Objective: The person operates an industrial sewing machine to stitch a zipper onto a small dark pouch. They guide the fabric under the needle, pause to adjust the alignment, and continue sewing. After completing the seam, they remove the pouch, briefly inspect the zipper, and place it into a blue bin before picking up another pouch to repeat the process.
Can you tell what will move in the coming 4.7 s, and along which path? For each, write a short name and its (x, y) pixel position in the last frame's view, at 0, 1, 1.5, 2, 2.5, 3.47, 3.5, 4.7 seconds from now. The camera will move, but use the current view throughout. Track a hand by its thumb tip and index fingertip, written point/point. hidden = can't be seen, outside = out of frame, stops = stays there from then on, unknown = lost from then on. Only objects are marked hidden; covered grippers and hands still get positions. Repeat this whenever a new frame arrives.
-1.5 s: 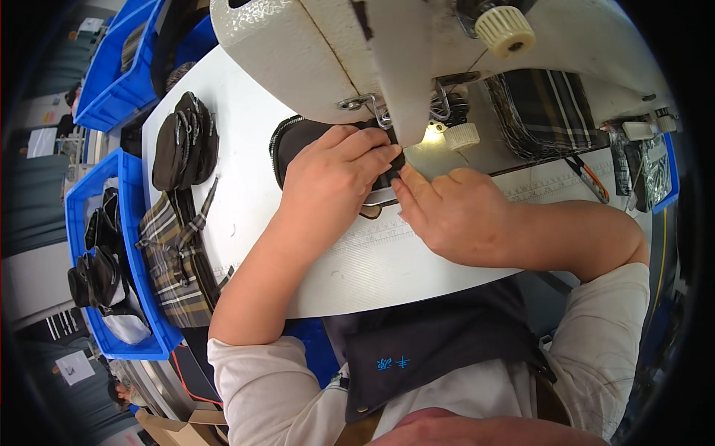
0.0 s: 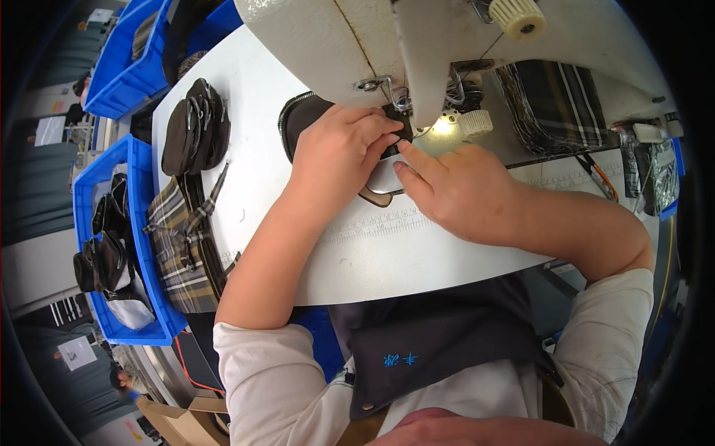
left hand: (388, 136)/(395, 123) (380, 140)/(378, 129) (371, 141)/(370, 130) (370, 142)/(368, 123) (372, 147)/(379, 135) (377, 160)/(397, 142) (377, 162)/(397, 143) (377, 131)/(399, 124)
right hand: (429, 188)/(411, 166) (424, 179)/(407, 157) (424, 181)/(414, 164) (426, 183)/(411, 165) (416, 191)/(412, 172) (426, 172)/(424, 160) (427, 167)/(425, 155) (439, 161)/(428, 147)

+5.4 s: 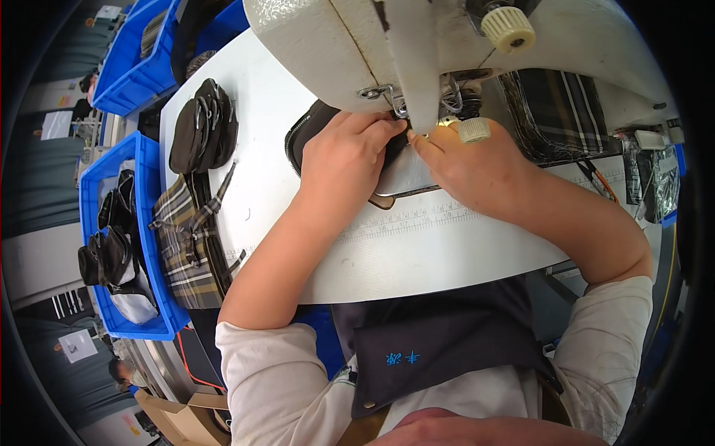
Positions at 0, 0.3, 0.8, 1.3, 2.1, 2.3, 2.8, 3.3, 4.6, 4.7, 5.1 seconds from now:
small dark zippered pouch: (335, 136) (334, 137) (337, 138) (350, 152) (342, 156) (344, 154) (344, 151) (348, 152) (365, 160) (367, 160) (367, 150)
left hand: (374, 136)/(399, 122) (385, 138)/(398, 121) (388, 137)/(394, 117) (383, 136)/(376, 126) (378, 159)/(396, 139) (380, 161)/(401, 140) (386, 157)/(397, 137) (385, 146)/(398, 128) (385, 192)/(401, 157) (387, 194)/(403, 160) (396, 198)/(412, 163)
right hand: (443, 160)/(425, 141) (445, 155)/(421, 134) (446, 154)/(418, 129) (438, 165)/(418, 147) (432, 176)/(419, 163) (432, 175)/(422, 165) (431, 179)/(415, 160) (434, 178)/(422, 161) (431, 231)/(412, 196) (433, 231)/(414, 195) (441, 234)/(424, 204)

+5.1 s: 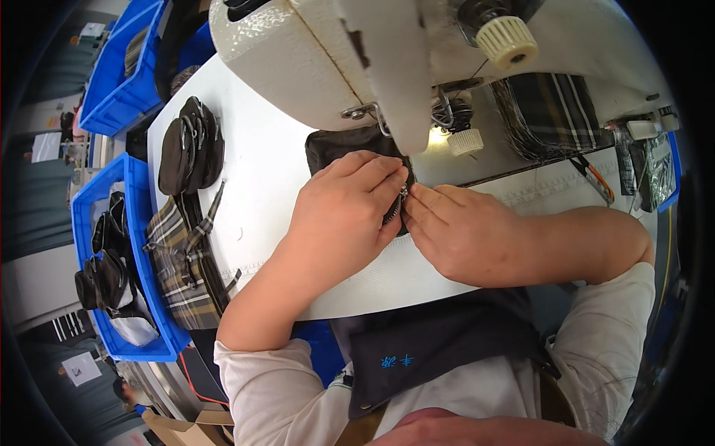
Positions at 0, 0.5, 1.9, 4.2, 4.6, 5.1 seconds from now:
left hand: (388, 209)/(402, 172) (389, 180)/(391, 150) (371, 196)/(372, 175) (355, 182)/(375, 158) (364, 162)/(381, 143) (373, 157)/(376, 146)
right hand: (436, 241)/(417, 213) (432, 217)/(415, 189) (427, 214)/(411, 189) (420, 209)/(403, 189) (419, 212)/(402, 190) (412, 212)/(405, 192)

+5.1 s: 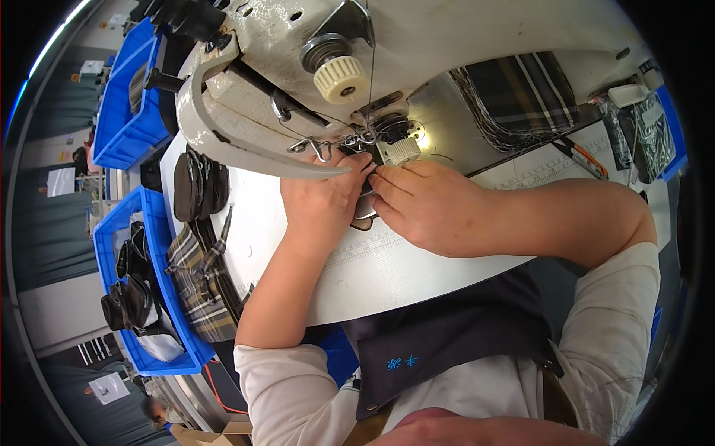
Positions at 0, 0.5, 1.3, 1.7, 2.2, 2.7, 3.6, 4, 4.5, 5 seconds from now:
small dark zippered pouch: (340, 173) (336, 172) (323, 164) (315, 163) (318, 159) (313, 159) stops
left hand: (360, 170)/(359, 160) (366, 183)/(374, 167) (368, 194)/(382, 167) (369, 189)/(374, 152) (362, 183)/(374, 159) (359, 177)/(372, 157) (360, 174)/(367, 147) (354, 177)/(361, 147) (354, 178)/(367, 157) (355, 177)/(373, 155)
right hand: (402, 218)/(392, 200) (408, 224)/(391, 205) (410, 219)/(393, 202) (410, 205)/(397, 190) (408, 211)/(394, 194) (405, 212)/(394, 196) (405, 207)/(387, 190) (399, 216)/(373, 196) stops

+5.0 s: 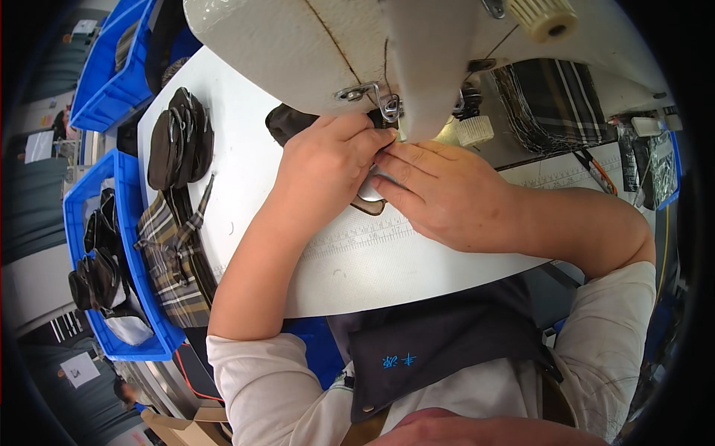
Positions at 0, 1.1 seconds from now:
right hand: (407, 204)/(386, 177) (415, 190)/(400, 168)

